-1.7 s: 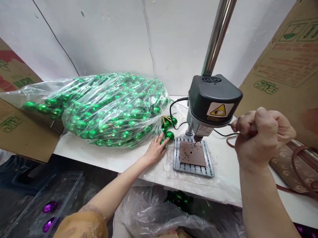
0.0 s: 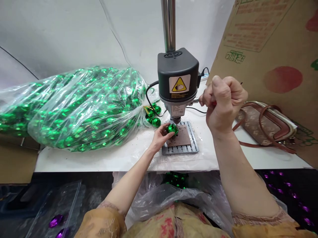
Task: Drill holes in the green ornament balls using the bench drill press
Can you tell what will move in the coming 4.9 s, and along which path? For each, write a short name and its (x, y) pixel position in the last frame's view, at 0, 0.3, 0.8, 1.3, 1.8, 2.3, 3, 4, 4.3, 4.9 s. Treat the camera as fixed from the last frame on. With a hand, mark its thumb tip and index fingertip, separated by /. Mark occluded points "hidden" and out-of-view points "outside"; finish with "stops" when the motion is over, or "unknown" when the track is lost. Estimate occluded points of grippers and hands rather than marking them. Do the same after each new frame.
green ornament ball: (172, 130) (174, 130) (177, 132) (178, 132) (178, 133) (178, 132) (175, 134) hidden hidden hidden
green ornament ball: (156, 122) (156, 122) (156, 122) (156, 122) (156, 122) (156, 122) (156, 122) (158, 121) (161, 126) (173, 129)
left hand: (174, 132)/(171, 123) (177, 134)/(173, 124) (183, 138)/(178, 126) (182, 138)/(177, 127) (182, 138)/(178, 127) (182, 138)/(177, 127) (181, 137)/(172, 128) (162, 122)/(159, 118) (158, 121)/(159, 119) (175, 130)/(172, 124)
right hand: (216, 78)/(216, 102) (216, 79)/(216, 102) (216, 79)/(217, 102) (213, 92)/(217, 112) (210, 101)/(218, 118) (206, 112)/(214, 125) (211, 67)/(219, 91) (214, 68)/(218, 92) (214, 69)/(218, 94) (215, 70)/(216, 95)

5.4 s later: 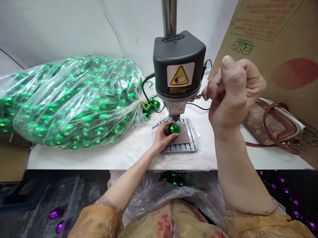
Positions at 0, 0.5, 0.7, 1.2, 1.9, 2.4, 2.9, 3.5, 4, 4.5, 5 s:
drill press feed lever: (204, 95) (204, 97) (202, 99) (202, 101) (201, 103) (203, 96) stops
green ornament ball: (175, 129) (176, 130) (176, 130) (177, 131) (176, 131) (180, 178) hidden hidden hidden hidden hidden
green ornament ball: (147, 115) (147, 115) (147, 115) (147, 115) (147, 115) (147, 115) (144, 114) (149, 119) (166, 125) (174, 127) (176, 129)
left hand: (179, 133)/(173, 123) (180, 136)/(174, 125) (180, 136)/(175, 125) (181, 136)/(174, 125) (180, 136)/(174, 125) (188, 186)/(180, 167) (151, 118)/(154, 117) (148, 117)/(149, 113) (167, 126)/(162, 122) (177, 131)/(171, 123) (180, 136)/(175, 125)
right hand: (230, 55)/(226, 90) (223, 73)/(221, 103) (222, 87)/(223, 112) (216, 102)/(223, 120) (211, 107)/(220, 125) (223, 68)/(222, 99) (223, 69)/(224, 97) (226, 70)/(221, 99) (224, 71)/(221, 100) (224, 72)/(221, 102) (226, 74)/(219, 105)

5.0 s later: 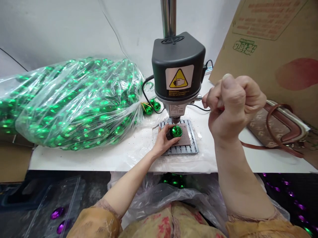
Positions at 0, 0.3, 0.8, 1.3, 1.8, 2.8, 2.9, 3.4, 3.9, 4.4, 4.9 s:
drill press feed lever: (204, 99) (204, 102) (202, 104) (202, 106) (203, 98) (202, 97) (203, 97) (203, 98) (206, 98) stops
green ornament ball: (176, 132) (176, 132) (176, 132) (176, 132) (172, 141) hidden hidden hidden hidden hidden hidden
green ornament ball: (149, 110) (149, 110) (149, 110) (149, 110) (149, 110) (148, 109) (147, 114) (159, 132) (170, 131) (176, 132) (176, 132)
left hand: (180, 138)/(175, 127) (180, 138)/(175, 127) (180, 138)/(175, 127) (180, 138)/(175, 127) (180, 148)/(171, 138) (154, 114)/(152, 109) (152, 116)/(148, 110) (164, 132)/(159, 126) (174, 135)/(169, 126) (180, 136)/(174, 126) (181, 136)/(176, 125)
right hand: (226, 78)/(219, 108) (223, 89)/(223, 114) (216, 105)/(223, 124) (209, 118)/(219, 132) (221, 67)/(225, 97) (224, 71)/(222, 101) (224, 71)/(221, 102) (225, 72)/(222, 101) (228, 73)/(225, 102) (227, 74)/(223, 103) (224, 87)/(226, 113)

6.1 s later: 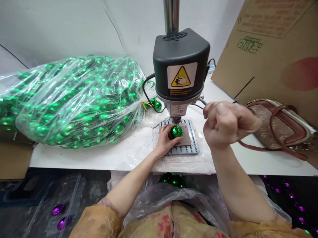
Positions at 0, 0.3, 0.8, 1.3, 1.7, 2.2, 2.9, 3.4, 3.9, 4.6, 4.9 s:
drill press feed lever: (205, 104) (207, 98) (206, 98) (205, 97) (207, 98) (208, 98) (208, 99) (207, 102) (206, 104) (206, 101) (206, 95)
green ornament ball: (177, 132) (173, 140) hidden hidden hidden hidden hidden hidden hidden hidden hidden
green ornament ball: (158, 106) (158, 106) (158, 106) (153, 114) (151, 120) (173, 129) (177, 132) (177, 132) (177, 132) (177, 132) (178, 181)
left hand: (182, 136)/(177, 125) (181, 146)/(172, 136) (156, 142)/(159, 140) unknown
right hand: (218, 106)/(225, 127) (228, 67)/(230, 100) (229, 68)/(229, 98) (230, 70)/(227, 102) (231, 71)/(224, 103) (234, 71)/(226, 104) (232, 73)/(225, 105) (228, 95)/(229, 119) (218, 110)/(224, 128) (223, 91)/(226, 117) (227, 57)/(231, 90)

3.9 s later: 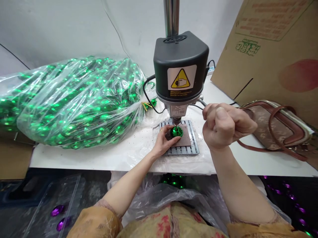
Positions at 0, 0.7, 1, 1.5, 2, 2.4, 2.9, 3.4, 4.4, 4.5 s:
drill press feed lever: (205, 105) (206, 101) (205, 96) (203, 95) (205, 94) (207, 97) (210, 97) (209, 98) (205, 105) (205, 105)
green ornament ball: (177, 132) (177, 132) (177, 181) hidden hidden hidden hidden hidden hidden hidden
green ornament ball: (154, 103) (154, 103) (154, 103) (150, 105) (150, 110) (166, 131) (175, 131) stops
left hand: (180, 136)/(174, 128) (180, 136)/(174, 128) (185, 189)/(184, 176) (155, 113)/(157, 112) (155, 116)/(155, 109) (166, 130)/(164, 124) (176, 134)/(172, 124) (181, 137)/(176, 125) stops
right hand: (217, 110)/(223, 129) (221, 92)/(225, 118) (225, 60)/(230, 91) (226, 62)/(230, 93) (229, 63)/(227, 96) (230, 58)/(228, 93) (234, 56)/(227, 92) (232, 60)/(229, 95) (217, 111)/(223, 127) (217, 111)/(223, 128)

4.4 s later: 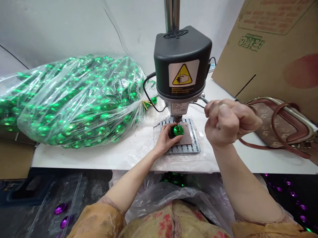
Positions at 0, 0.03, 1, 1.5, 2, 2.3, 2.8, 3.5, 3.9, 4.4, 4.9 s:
drill press feed lever: (207, 102) (207, 103) (208, 92) (206, 91) (206, 89) (207, 92) (209, 93) (210, 94) (209, 98) (207, 102) (206, 104)
green ornament ball: (178, 131) (178, 131) (177, 185) hidden hidden hidden hidden hidden hidden hidden hidden
green ornament ball: (154, 100) (154, 100) (154, 100) (152, 106) (151, 110) (154, 123) (173, 125) (179, 130) stops
left hand: (182, 136)/(177, 125) (182, 136)/(177, 125) (189, 194)/(185, 176) unknown
right hand: (220, 108)/(225, 125) (220, 109)/(225, 125) (227, 48)/(234, 85) (229, 55)/(232, 88) (231, 56)/(229, 89) (232, 56)/(233, 90) (234, 56)/(232, 91) (237, 55)/(233, 91) (229, 84)/(230, 111) (220, 103)/(227, 122) (216, 112)/(225, 127)

